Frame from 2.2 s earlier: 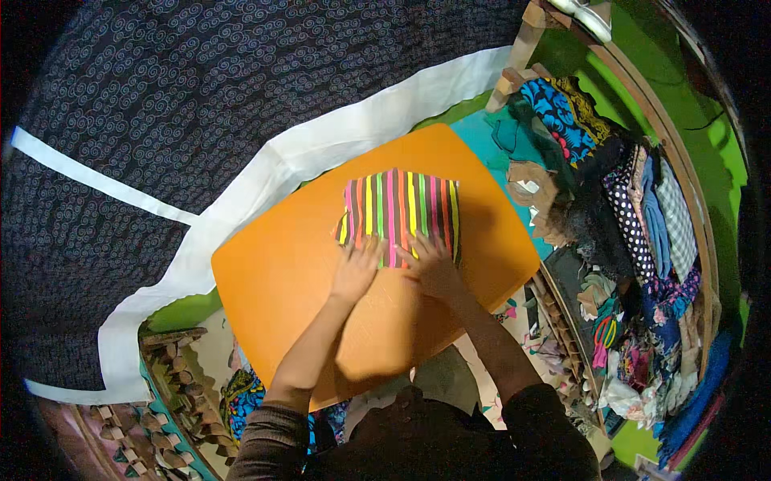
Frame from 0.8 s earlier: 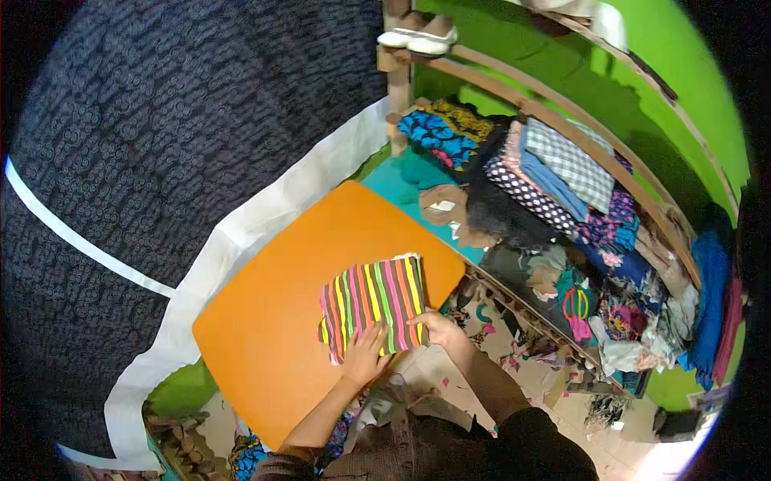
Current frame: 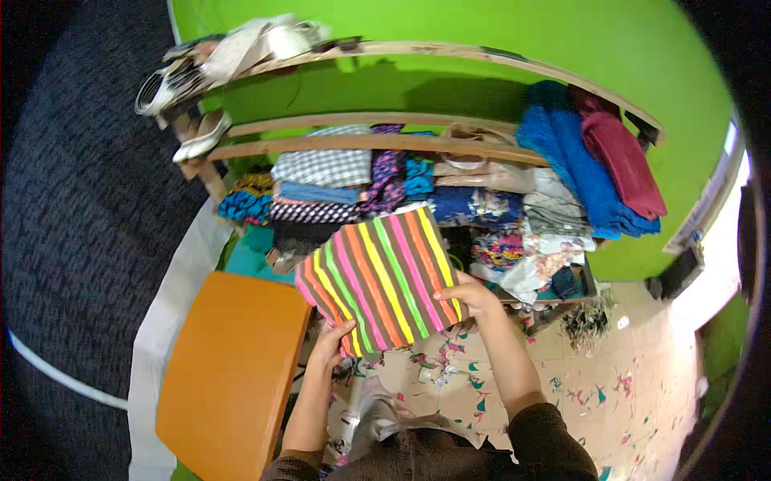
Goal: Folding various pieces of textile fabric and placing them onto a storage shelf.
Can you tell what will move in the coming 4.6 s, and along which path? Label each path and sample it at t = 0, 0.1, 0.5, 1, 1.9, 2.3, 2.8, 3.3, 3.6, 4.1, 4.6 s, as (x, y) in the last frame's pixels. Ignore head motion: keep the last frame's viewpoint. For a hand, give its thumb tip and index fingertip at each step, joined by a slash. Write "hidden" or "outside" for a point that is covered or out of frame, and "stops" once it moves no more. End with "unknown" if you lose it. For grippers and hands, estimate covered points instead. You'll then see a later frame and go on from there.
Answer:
multicolored striped cloth: (382, 280) (407, 266) (495, 172) (498, 126) (498, 133) stops
left hand: (352, 322)/(350, 304) (376, 301)/(371, 284) (459, 193)/(446, 174) (474, 129)/(455, 104) (474, 197)/(464, 180) (393, 407)/(369, 407) outside outside outside outside outside
right hand: (435, 295)/(424, 270) (461, 275)/(455, 253) (539, 188)/(549, 171) (536, 135)/(541, 125) (500, 185)/(499, 171) (397, 366)/(382, 354) outside outside outside outside outside

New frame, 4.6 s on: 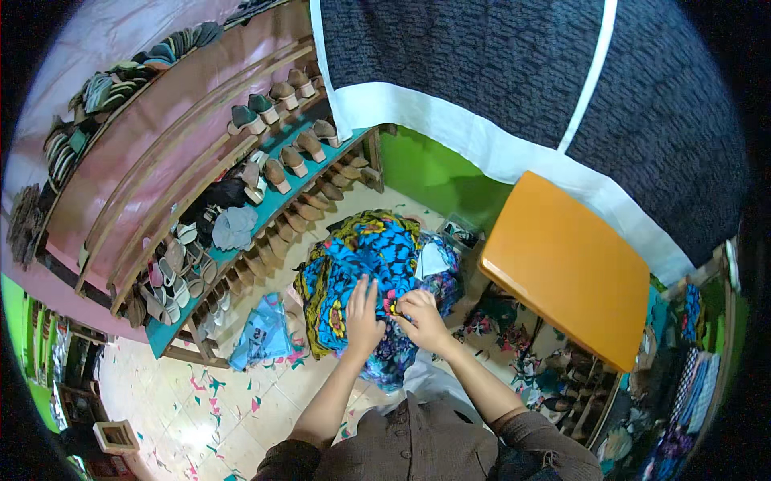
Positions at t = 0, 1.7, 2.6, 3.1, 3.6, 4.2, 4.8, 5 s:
blue floral batik cloth with yellow border: (364, 274) outside (512, 442) (536, 368) (572, 339) (602, 273) (573, 284) (570, 283)
left hand: (384, 315)/(370, 283) (609, 422)/(619, 417) (579, 410)/(585, 403) (505, 274)/(510, 255) (523, 262)/(535, 236) (548, 171)/(549, 161) (552, 220)/(550, 206) (570, 234)/(571, 218)
right hand: (396, 320)/(397, 314) (591, 454)/(624, 429) (566, 410)/(576, 397) (644, 363)/(651, 348) (694, 333)/(700, 319) (692, 287)/(695, 276) (635, 264)/(638, 260) (626, 261)/(631, 255)

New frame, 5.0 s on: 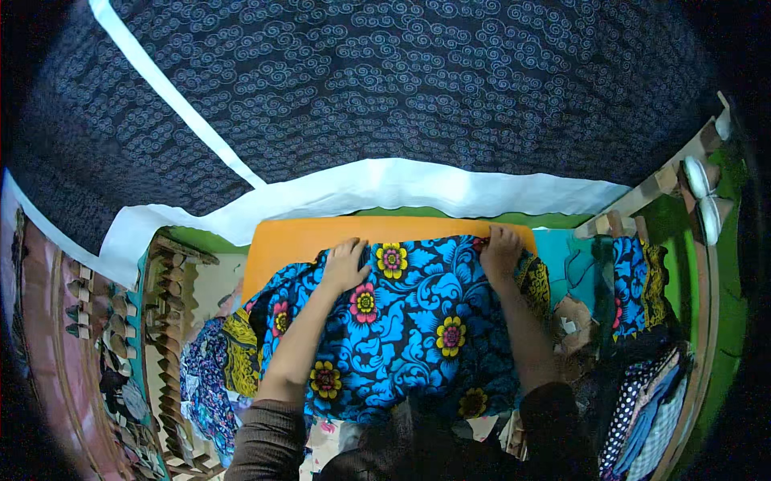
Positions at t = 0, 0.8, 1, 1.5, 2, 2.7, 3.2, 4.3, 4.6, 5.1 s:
blue floral batik cloth with yellow border: (400, 325) (385, 348) (365, 371) (326, 450) outside outside outside (418, 348) (425, 331) (414, 333)
left hand: (368, 266)/(362, 240) (386, 309)/(380, 307) (382, 342)/(363, 335) (348, 435)/(345, 428) outside outside (269, 443)/(266, 436) (289, 261)/(278, 251) (329, 235)/(322, 225) (345, 274)/(344, 256)
right hand: (491, 243)/(496, 231) (387, 286)/(379, 281) (369, 309)/(364, 301) (319, 469)/(317, 467) outside outside unknown

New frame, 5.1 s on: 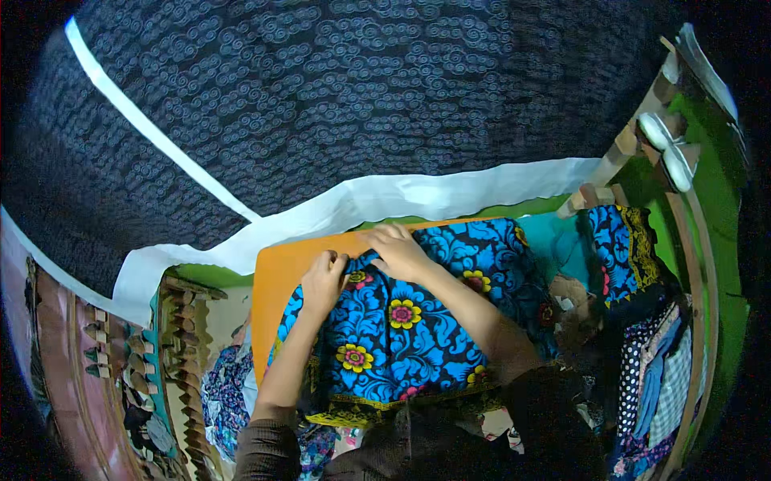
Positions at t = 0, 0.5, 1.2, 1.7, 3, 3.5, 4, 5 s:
blue floral batik cloth with yellow border: (416, 319) (396, 329) (366, 338) (345, 346) (443, 315) (440, 315) (451, 327) (468, 344)
left hand: (345, 275)/(342, 259) (311, 280)/(305, 267) (282, 327)/(275, 318) (248, 281)/(263, 278) (363, 302)/(352, 286) (348, 299)/(339, 285) (435, 421)/(456, 402) (461, 424)/(463, 403)
right hand: (379, 256)/(368, 238) (341, 268)/(333, 259) (354, 238)/(350, 229) (246, 334)/(249, 307) (446, 353)/(456, 333) (436, 350)/(433, 335) (498, 315)/(499, 301) (550, 322)/(547, 292)

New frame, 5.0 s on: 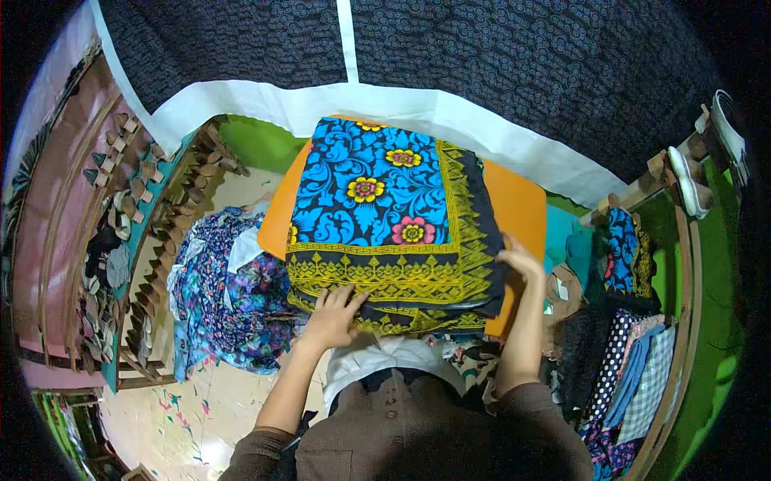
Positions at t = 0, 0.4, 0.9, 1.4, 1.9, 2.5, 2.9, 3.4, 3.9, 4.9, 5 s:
blue floral batik cloth with yellow border: (392, 226) (388, 229) (389, 227) (388, 225) (372, 229) (374, 226) (385, 209) (382, 202) (361, 186) (375, 212) (374, 214)
left hand: (356, 327)/(365, 293) (370, 298)/(368, 271) (286, 319)/(273, 298) (357, 323)/(372, 306) (306, 285)/(312, 270) (290, 245)/(292, 235) (334, 155)/(326, 136) (304, 195)/(296, 202) (297, 207)/(293, 207) (317, 221)/(313, 198) (325, 224)/(320, 199)
right hand: (499, 257)/(504, 232) (439, 284)/(445, 262) (437, 287)/(448, 266) (405, 311)/(393, 293) (416, 326)/(406, 306) (469, 285)/(473, 267) (464, 191)/(470, 178) (345, 151)/(350, 138) (332, 119)/(336, 122) (467, 218)/(484, 210) (483, 228)/(500, 224)

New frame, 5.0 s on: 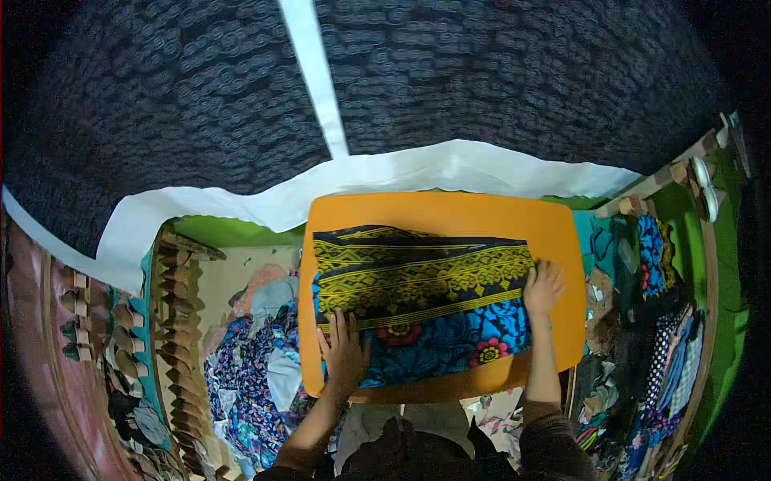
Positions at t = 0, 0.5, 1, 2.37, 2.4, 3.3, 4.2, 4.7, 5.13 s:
blue floral batik cloth with yellow border: (422, 307) (429, 308) (428, 317) (432, 324) (431, 325) (463, 317) (482, 249) (429, 322) (426, 315)
left hand: (375, 340)/(355, 315) (380, 301)/(371, 271) (352, 302)/(351, 272) (353, 290)/(342, 274) (353, 290)/(341, 276) (440, 294)/(425, 271) (401, 282)/(403, 280) (391, 313)/(379, 303) (417, 303)/(396, 274)
right hand: (529, 277)/(543, 266) (507, 290)/(509, 268) (457, 283)/(442, 257) (509, 266)/(510, 264) (508, 267)/(509, 266) (484, 348)/(495, 343) (508, 319)/(507, 301) (465, 347)/(468, 339) (435, 323)/(457, 304)

